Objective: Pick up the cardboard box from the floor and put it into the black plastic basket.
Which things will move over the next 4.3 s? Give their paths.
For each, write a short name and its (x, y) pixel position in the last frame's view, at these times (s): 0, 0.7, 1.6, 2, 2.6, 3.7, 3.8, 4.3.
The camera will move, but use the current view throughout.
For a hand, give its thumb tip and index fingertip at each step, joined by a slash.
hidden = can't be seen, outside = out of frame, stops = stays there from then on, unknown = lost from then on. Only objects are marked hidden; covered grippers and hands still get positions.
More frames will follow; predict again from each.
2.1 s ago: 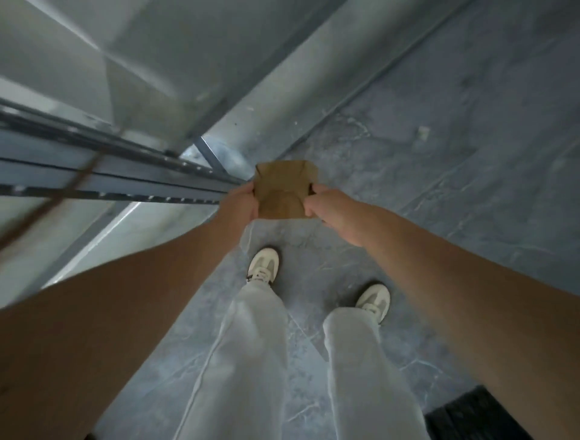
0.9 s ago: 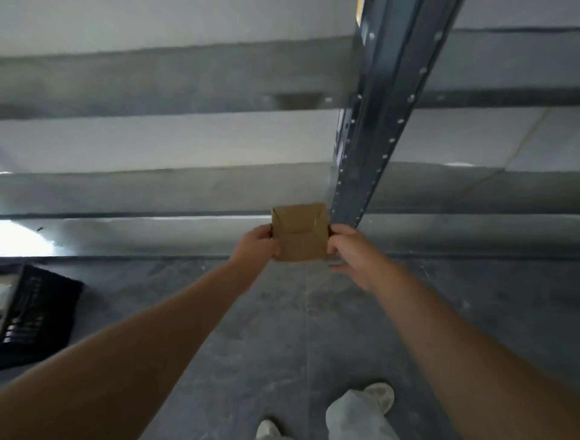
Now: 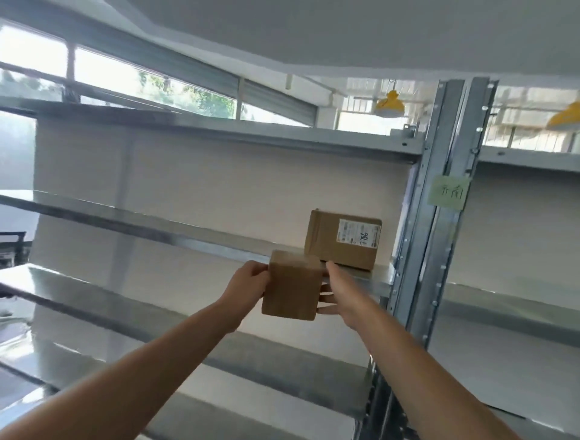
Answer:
small cardboard box labeled 9500: (293, 286) (281, 282) (263, 286) (240, 291) (182, 257) outside outside outside
left hand: (268, 276)/(277, 272) (257, 282)/(254, 264) (232, 292)/(233, 280) (215, 308)/(227, 280) (157, 257)/(157, 251) outside outside outside
right hand: (327, 263)/(310, 275) (292, 270)/(296, 282) (291, 288)/(289, 288) (251, 309)/(266, 283) (208, 269)/(198, 267) (15, 263)/outside outside outside

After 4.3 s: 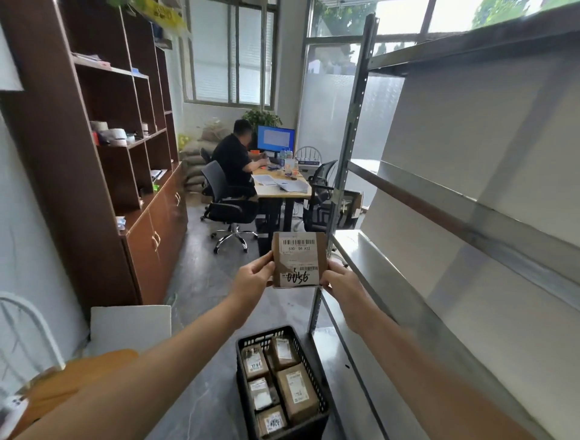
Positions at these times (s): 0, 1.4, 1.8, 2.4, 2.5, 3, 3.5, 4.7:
small cardboard box labeled 9500: (299, 259) (320, 221) (286, 212) (265, 215) (267, 214) (278, 199) (285, 204) (287, 236)
left hand: (272, 264)/(275, 254) (304, 222)/(301, 217) (269, 214)/(268, 210) (248, 216)/(250, 211) (250, 214)/(251, 211) (264, 201)/(263, 199) (273, 205)/(270, 202) (275, 235)/(277, 235)
right hand: (324, 285)/(306, 265) (342, 222)/(331, 222) (306, 212)/(297, 212) (282, 216)/(274, 219) (284, 214)/(276, 217) (295, 198)/(285, 198) (300, 204)/(293, 203) (299, 238)/(296, 240)

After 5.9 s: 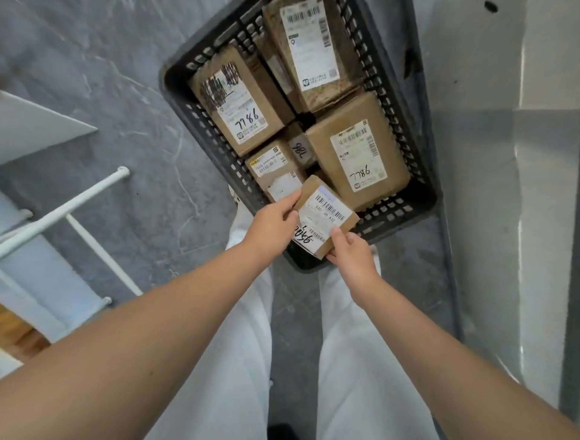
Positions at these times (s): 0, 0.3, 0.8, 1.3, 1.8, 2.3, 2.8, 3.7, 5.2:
small cardboard box labeled 9500: (322, 217) (308, 198) (321, 230) (317, 219) (323, 212) (319, 216) (309, 200) (278, 185) (319, 213)
left hand: (295, 212)/(301, 191) (283, 210)/(288, 188) (299, 230)/(299, 207) (300, 217)/(301, 194) (298, 214)/(310, 188) (301, 219)/(299, 193) (289, 180)/(285, 192) (261, 194)/(256, 191) (302, 206)/(307, 191)
right hand: (331, 227)/(324, 233) (330, 204)/(331, 191) (326, 233)/(331, 243) (322, 222)/(334, 224) (328, 218)/(333, 216) (323, 219)/(336, 218) (304, 193)/(334, 187) (291, 189)/(300, 160) (321, 227)/(325, 224)

